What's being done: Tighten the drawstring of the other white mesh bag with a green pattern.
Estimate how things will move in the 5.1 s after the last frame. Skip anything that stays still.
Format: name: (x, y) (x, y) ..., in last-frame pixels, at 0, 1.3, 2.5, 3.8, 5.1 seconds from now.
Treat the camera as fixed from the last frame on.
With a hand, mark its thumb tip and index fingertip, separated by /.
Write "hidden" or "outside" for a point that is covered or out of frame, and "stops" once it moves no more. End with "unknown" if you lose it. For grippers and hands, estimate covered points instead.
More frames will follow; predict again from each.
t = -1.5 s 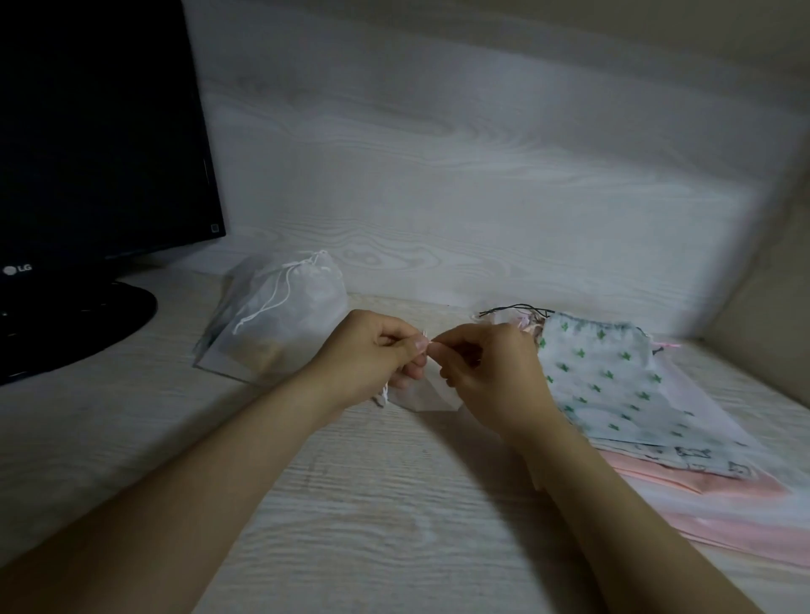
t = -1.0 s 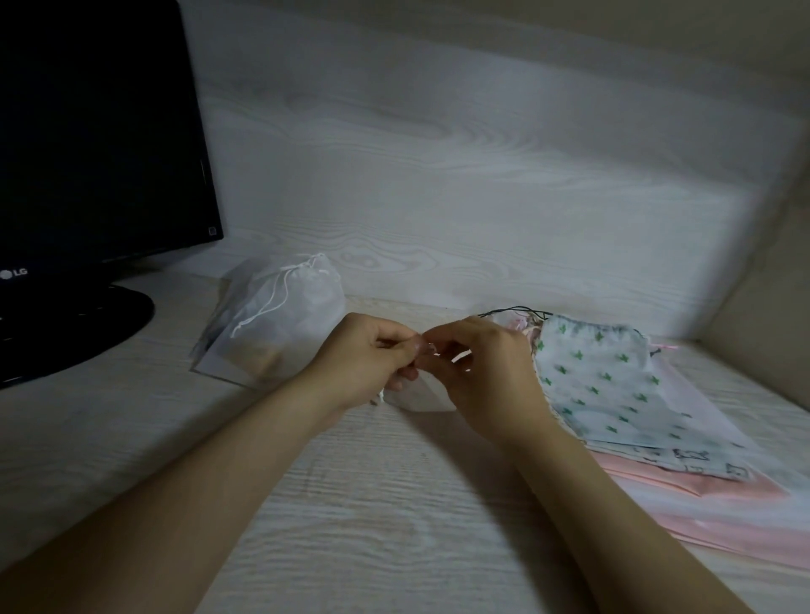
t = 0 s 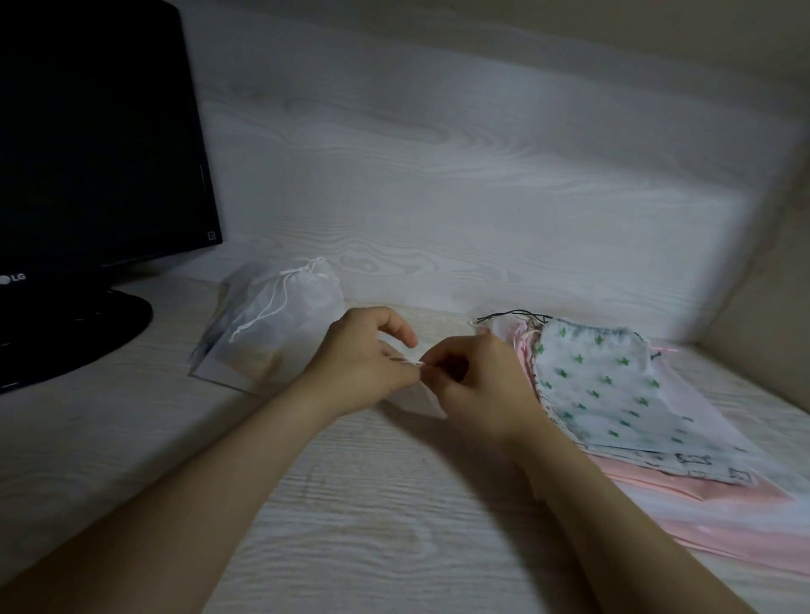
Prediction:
white mesh bag with white drawstring and card inside: (415, 382) (429, 375) (427, 369) (432, 363) (408, 327)
left hand: (417, 376)/(412, 347) (427, 364)/(426, 362) (412, 331)/(419, 342) (389, 313)/(362, 366) (366, 262)/(363, 273)
right hand: (426, 367)/(421, 373) (436, 356)/(432, 364) (439, 348)/(436, 353) (477, 355)/(470, 351) (466, 296)/(475, 268)

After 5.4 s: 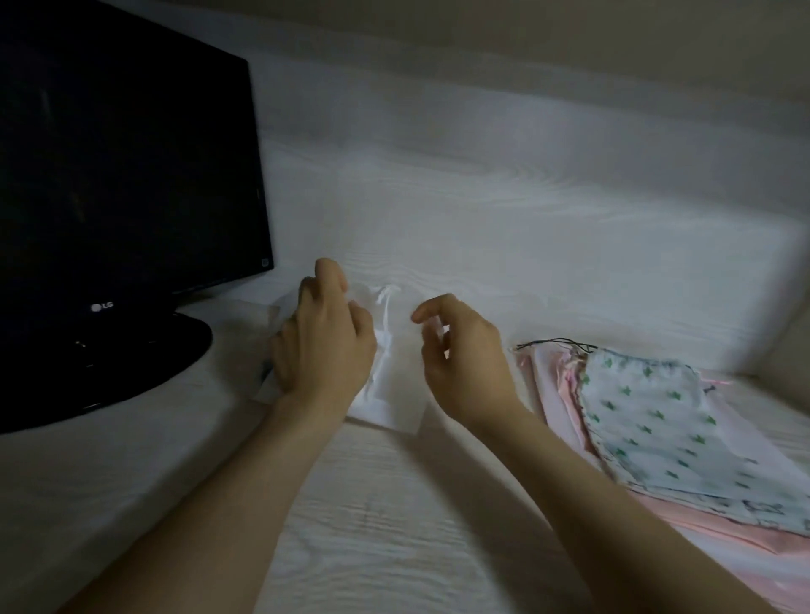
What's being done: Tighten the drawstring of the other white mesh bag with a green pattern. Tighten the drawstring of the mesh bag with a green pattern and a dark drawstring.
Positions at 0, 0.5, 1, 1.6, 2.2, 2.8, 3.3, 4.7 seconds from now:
white mesh bag with white drawstring and card inside: (383, 361) (353, 366) (332, 362) (304, 366) stops
green-patterned mesh bag with dark drawstring: (658, 424) (658, 424) (658, 424) (658, 424) (655, 422) (503, 330) (466, 358) (463, 363)
left hand: (348, 302)/(337, 290) (350, 366)/(330, 346) (324, 350)/(329, 322) (500, 421)/(510, 423) (562, 418)/(552, 408) (489, 365)/(484, 298) (444, 335)/(449, 316) (418, 356)/(419, 358)
right hand: (436, 329)/(420, 318) (367, 370)/(375, 360) (390, 384)/(380, 377) (531, 379)/(525, 365) (592, 400)/(595, 389) (570, 380)/(552, 344) (524, 377)/(509, 367) (526, 373)/(519, 354)

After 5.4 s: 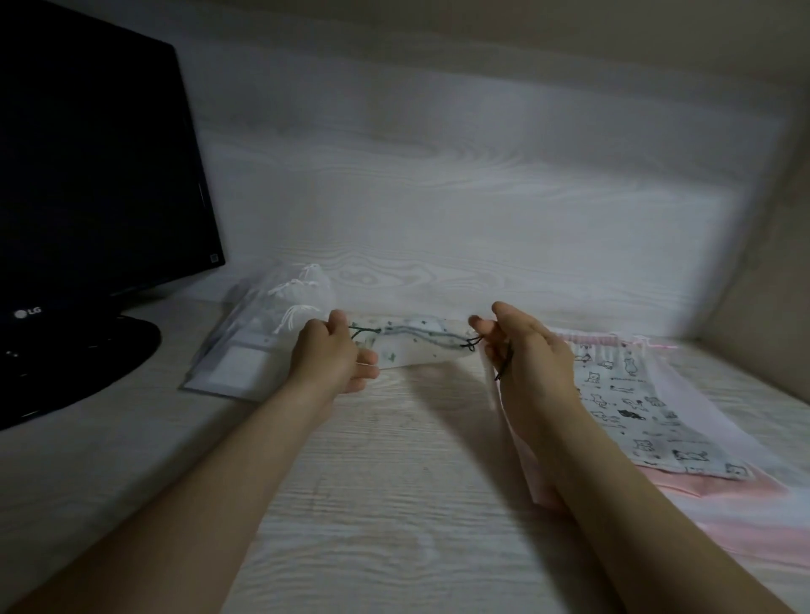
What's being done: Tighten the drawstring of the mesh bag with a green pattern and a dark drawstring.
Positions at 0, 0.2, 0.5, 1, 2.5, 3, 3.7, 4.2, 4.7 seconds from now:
green-patterned mesh bag with dark drawstring: (413, 342) (414, 342) (409, 340) (414, 346) (417, 346) (422, 346) (421, 351) (415, 356) (410, 362)
left hand: (334, 312)/(347, 330) (357, 322)/(350, 336) (319, 322)/(319, 309) (355, 333)/(369, 330) (367, 350)/(368, 364) (366, 333)/(374, 332) (417, 363)/(420, 337) (393, 331)/(393, 309) (401, 313)/(399, 307)
right hand: (498, 312)/(492, 309) (496, 314)/(489, 306) (496, 336)/(473, 320) (465, 349)/(460, 358) (458, 368)/(465, 368) (479, 363)/(471, 372) (465, 348)/(459, 346) (438, 377)/(428, 367) (424, 384)/(424, 375)

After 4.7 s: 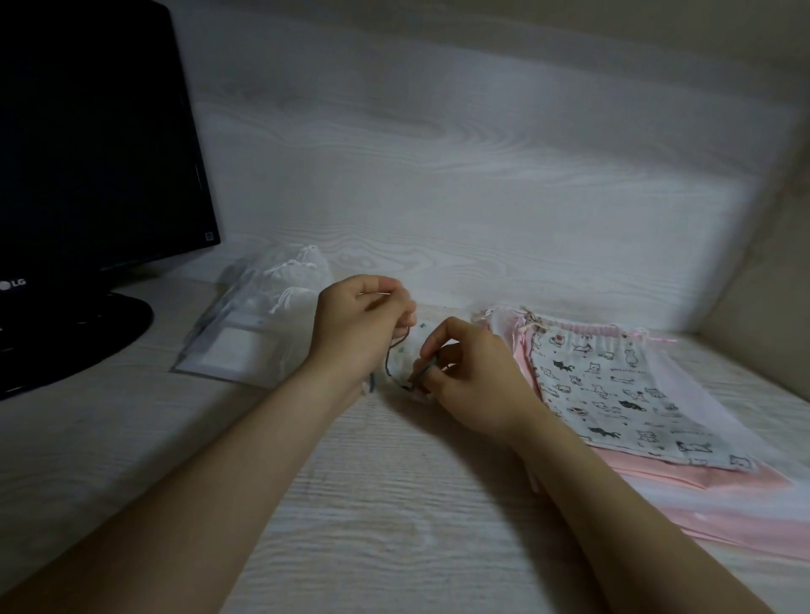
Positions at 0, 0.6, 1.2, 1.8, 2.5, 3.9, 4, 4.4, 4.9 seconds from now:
green-patterned mesh bag with dark drawstring: (411, 346) (419, 349) (430, 354) (423, 351) (422, 348) (405, 340) (405, 340) (423, 338) (420, 335)
left hand: (402, 296)/(400, 290) (429, 334)/(455, 311) (419, 342)/(428, 358) (442, 353)/(447, 367) (414, 343)/(417, 345) (393, 285)/(376, 301) (385, 289)/(379, 300) (405, 333)/(377, 357) (397, 326)/(398, 342)
right hand: (424, 369)/(424, 360) (441, 326)/(436, 364) (465, 323)/(484, 350) (458, 332)/(457, 298) (436, 350)/(438, 356) (432, 335)/(425, 343) (438, 335)/(432, 338) (467, 325)/(473, 338) (445, 327)/(450, 344)

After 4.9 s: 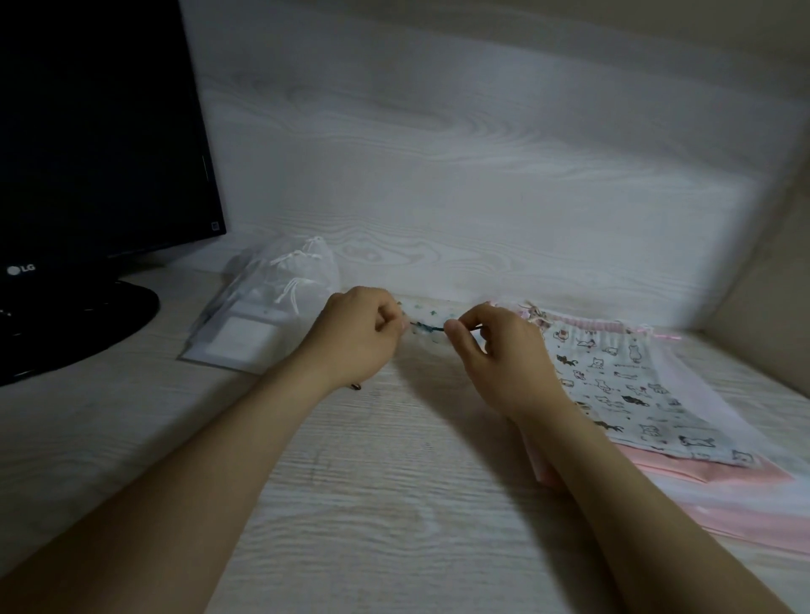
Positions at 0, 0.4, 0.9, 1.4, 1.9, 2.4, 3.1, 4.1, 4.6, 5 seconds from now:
green-patterned mesh bag with dark drawstring: (425, 327) (427, 331) (431, 336) (430, 340) (428, 337) (417, 329) (430, 338) (430, 341) (436, 343) (432, 337)
left hand: (402, 317)/(403, 334) (423, 302)/(408, 342) (418, 290)/(409, 329) (432, 276)/(417, 314) (426, 306)/(420, 340) (432, 335)/(439, 349) (422, 329)/(443, 329) (424, 327)/(438, 337) (430, 348)/(434, 345) (416, 336)/(422, 338)
right hand: (450, 319)/(455, 336) (444, 316)/(468, 352) (451, 332)/(465, 356) (433, 337)/(454, 363) (431, 342)/(433, 355) (444, 321)/(445, 340) (437, 324)/(445, 329) (443, 326)/(450, 340) (456, 322)/(458, 330) (466, 331)/(479, 360)

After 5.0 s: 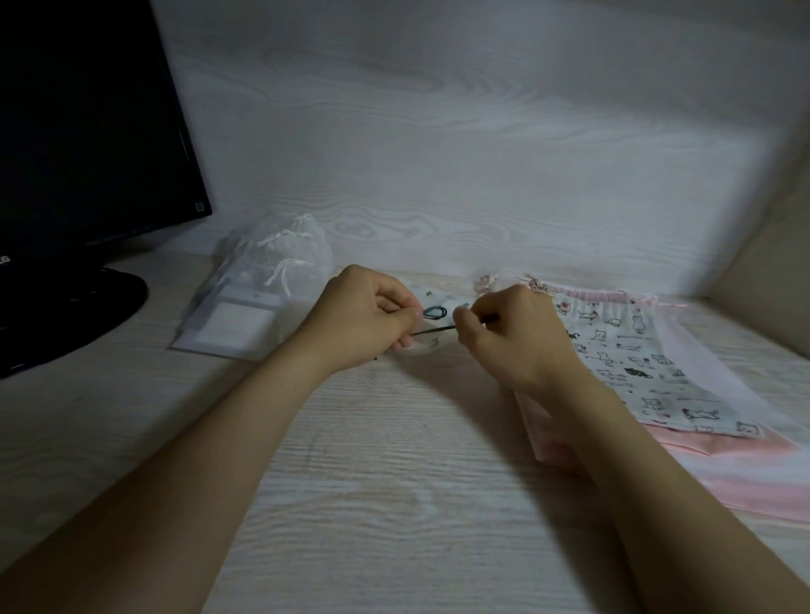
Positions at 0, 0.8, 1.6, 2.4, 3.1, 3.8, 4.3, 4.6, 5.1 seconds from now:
green-patterned mesh bag with dark drawstring: (428, 317) (437, 315) (432, 319) (430, 320) (425, 319) (419, 312) (415, 314) stops
left hand: (412, 316)/(417, 317) (432, 329)/(436, 331) (429, 310)/(434, 308) (431, 318)/(435, 304) (406, 302)/(426, 300) (396, 258)/(413, 272) (396, 300)/(390, 322) (414, 325)/(388, 344) (375, 285)/(361, 312)
right hand: (462, 309)/(476, 338) (483, 275)/(470, 252) (429, 319)/(420, 305) (448, 311)/(431, 310) (441, 315)/(437, 319) (447, 308)/(448, 314) (434, 316)/(429, 314) stops

